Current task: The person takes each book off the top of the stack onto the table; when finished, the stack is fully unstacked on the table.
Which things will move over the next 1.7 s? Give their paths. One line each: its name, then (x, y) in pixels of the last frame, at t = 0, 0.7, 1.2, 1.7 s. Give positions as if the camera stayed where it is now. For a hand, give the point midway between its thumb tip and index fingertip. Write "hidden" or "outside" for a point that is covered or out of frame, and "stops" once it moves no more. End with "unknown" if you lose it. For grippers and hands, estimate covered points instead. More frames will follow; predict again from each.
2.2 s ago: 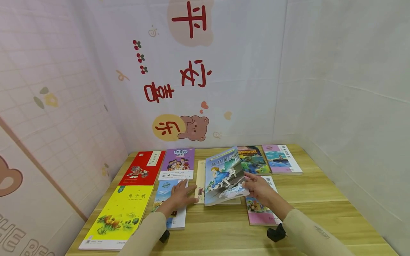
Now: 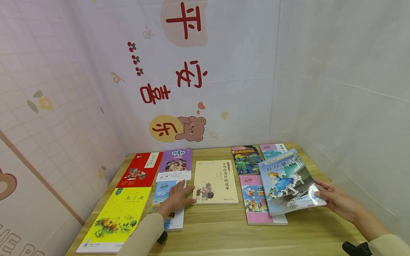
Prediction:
blue fairy-tale book with girl on cover: (289, 183) (307, 195) (305, 199) (305, 199)
right hand: (318, 187) (340, 201) (335, 190) unknown

